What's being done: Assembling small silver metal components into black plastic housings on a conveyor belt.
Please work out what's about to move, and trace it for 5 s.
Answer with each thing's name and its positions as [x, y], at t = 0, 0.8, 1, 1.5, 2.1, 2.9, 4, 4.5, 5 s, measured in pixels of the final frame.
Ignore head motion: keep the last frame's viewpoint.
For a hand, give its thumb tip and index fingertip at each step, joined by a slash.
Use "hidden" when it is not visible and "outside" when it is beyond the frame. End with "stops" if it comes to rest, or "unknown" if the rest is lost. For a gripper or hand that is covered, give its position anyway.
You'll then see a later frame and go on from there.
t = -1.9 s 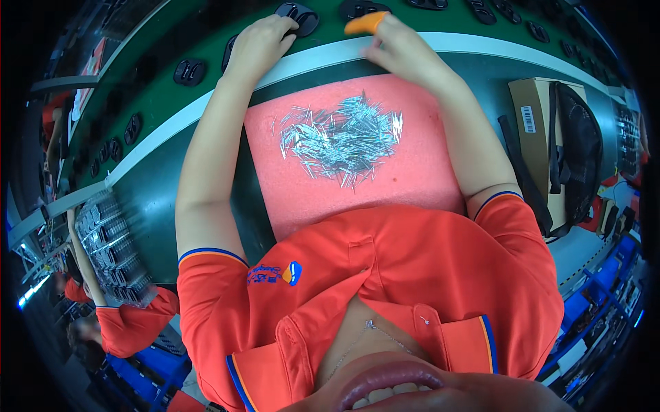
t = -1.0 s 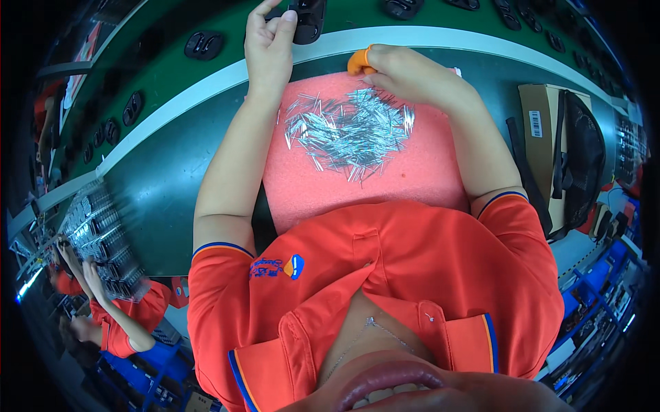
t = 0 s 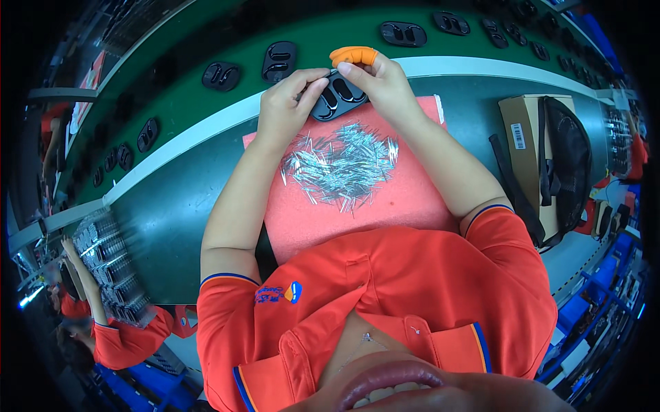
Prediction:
black oval plastic housing: [338, 97] [328, 100] [350, 52] [394, 36] stops
black oval plastic housing: [278, 61] [278, 61] [303, 57] [293, 47] [315, 99] [319, 110] [326, 40] stops
black oval plastic housing: [221, 75] [221, 75] [221, 75] [221, 75] [221, 75] [221, 75] [247, 76] [281, 103] [289, 120]
left hand: [325, 82]/[324, 73] [322, 80]/[315, 67] [323, 64]/[304, 48] [294, 61]/[290, 61] [306, 86]/[301, 74] [312, 94]/[308, 81] [240, 68]/[245, 67] [276, 86]/[277, 75] [288, 99]/[286, 89]
right hand: [339, 67]/[335, 57] [339, 75]/[333, 54] [375, 45]/[383, 20] [340, 122]/[342, 112] [345, 55]/[340, 48] [317, 82]/[314, 72] [323, 136]/[328, 124] [317, 84]/[314, 78] [313, 75]/[309, 63]

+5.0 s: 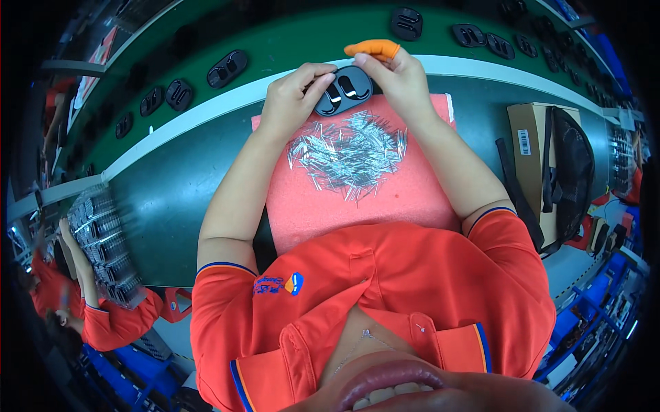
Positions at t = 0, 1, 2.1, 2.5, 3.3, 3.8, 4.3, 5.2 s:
black oval plastic housing: [343, 91] [310, 100] [308, 44] stops
black oval plastic housing: [227, 68] [227, 68] [257, 60] [263, 56] [252, 66] [265, 106] [261, 113] [308, 41]
black oval plastic housing: [179, 95] [179, 95] [179, 95] [179, 95] [179, 95] [179, 95] [179, 95] [227, 80]
left hand: [331, 77]/[330, 68] [326, 84]/[325, 70] [288, 67]/[282, 61] [279, 68]/[273, 62] [263, 61]/[257, 63] [268, 93]/[268, 84] [268, 97]/[267, 88] [228, 78]/[220, 66]
right hand: [358, 59]/[354, 48] [337, 71]/[333, 59] [345, 116]/[348, 108] [343, 116]/[346, 110] [332, 67]/[328, 57] [287, 78]/[288, 66] [274, 85]/[274, 78] [287, 127]/[289, 117]

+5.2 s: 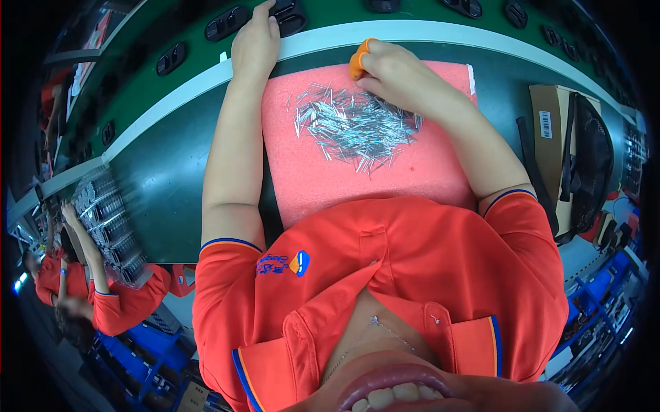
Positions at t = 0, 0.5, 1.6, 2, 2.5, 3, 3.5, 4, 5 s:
black oval plastic housing: [286, 15] [322, 24] [362, 55] [358, 34] outside stops
black oval plastic housing: [226, 23] [226, 23] [226, 23] [226, 23] [280, 1] [296, 3] [342, 38] [353, 53] [332, 35]
left hand: [280, 15]/[268, 2] [303, 18]/[306, 9] [344, 43]/[342, 31] [327, 35]/[321, 9] [272, 16]/[268, 6] [291, 13]/[281, 10] [324, 25]/[325, 14] [339, 39]/[342, 26] [322, 35]/[324, 15]
right hand: [359, 77]/[362, 66] [355, 51]/[358, 45] [347, 35]/[346, 24] [365, 18]/[362, 1] [366, 70]/[372, 60] [370, 75]/[378, 66] [364, 38]/[362, 33] [357, 26]/[356, 14] [356, 22]/[352, 7]

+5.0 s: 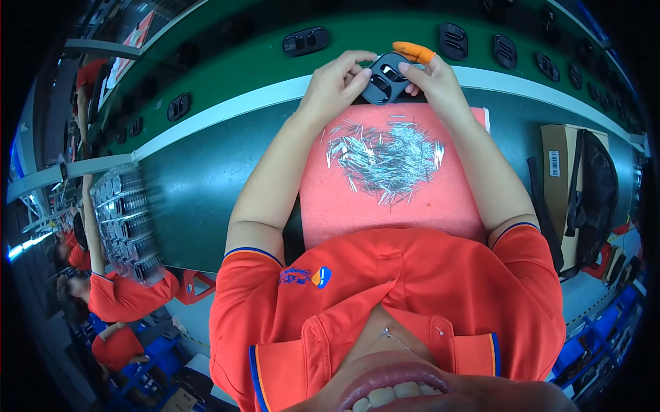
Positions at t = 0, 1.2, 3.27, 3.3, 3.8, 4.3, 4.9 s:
black oval plastic housing: [386, 78] [413, 49] stops
black oval plastic housing: [306, 41] [333, 35] [371, 90] [372, 88] [372, 42] [425, 44] [425, 44]
black oval plastic housing: [178, 106] [178, 106] [178, 106] [178, 106] [178, 106] [208, 85] [225, 79]
left hand: [369, 75]/[371, 56] [328, 47]/[326, 37] [354, 84]/[352, 64] [353, 84]/[352, 65] [282, 58]/[258, 43] [241, 74]/[226, 65] [243, 72]/[235, 73]
right hand: [398, 66]/[395, 51] [393, 93]/[402, 80] [363, 66]/[360, 49] [366, 65]/[362, 48] [388, 46]/[394, 31] [350, 126]/[348, 118] [354, 128]/[354, 121]

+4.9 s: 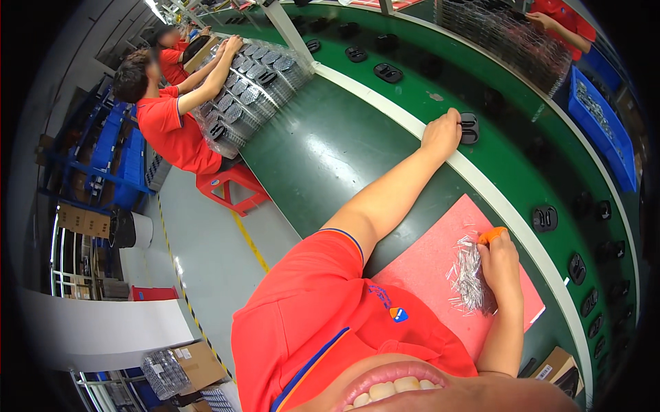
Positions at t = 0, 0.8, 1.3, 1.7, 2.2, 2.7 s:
black oval plastic housing: [467, 128] [495, 146] [516, 233] [516, 232] [513, 238] [519, 231]
left hand: [459, 128]/[455, 121] [489, 143]/[494, 139] [518, 224]/[522, 218] [516, 224]/[521, 217] [504, 224]/[516, 212] [505, 210]/[518, 192]
right hand: [484, 247]/[488, 243] [524, 224]/[522, 211] [542, 225]/[544, 217] [529, 222]/[530, 213] [511, 221]/[511, 215] [518, 214]/[524, 200]

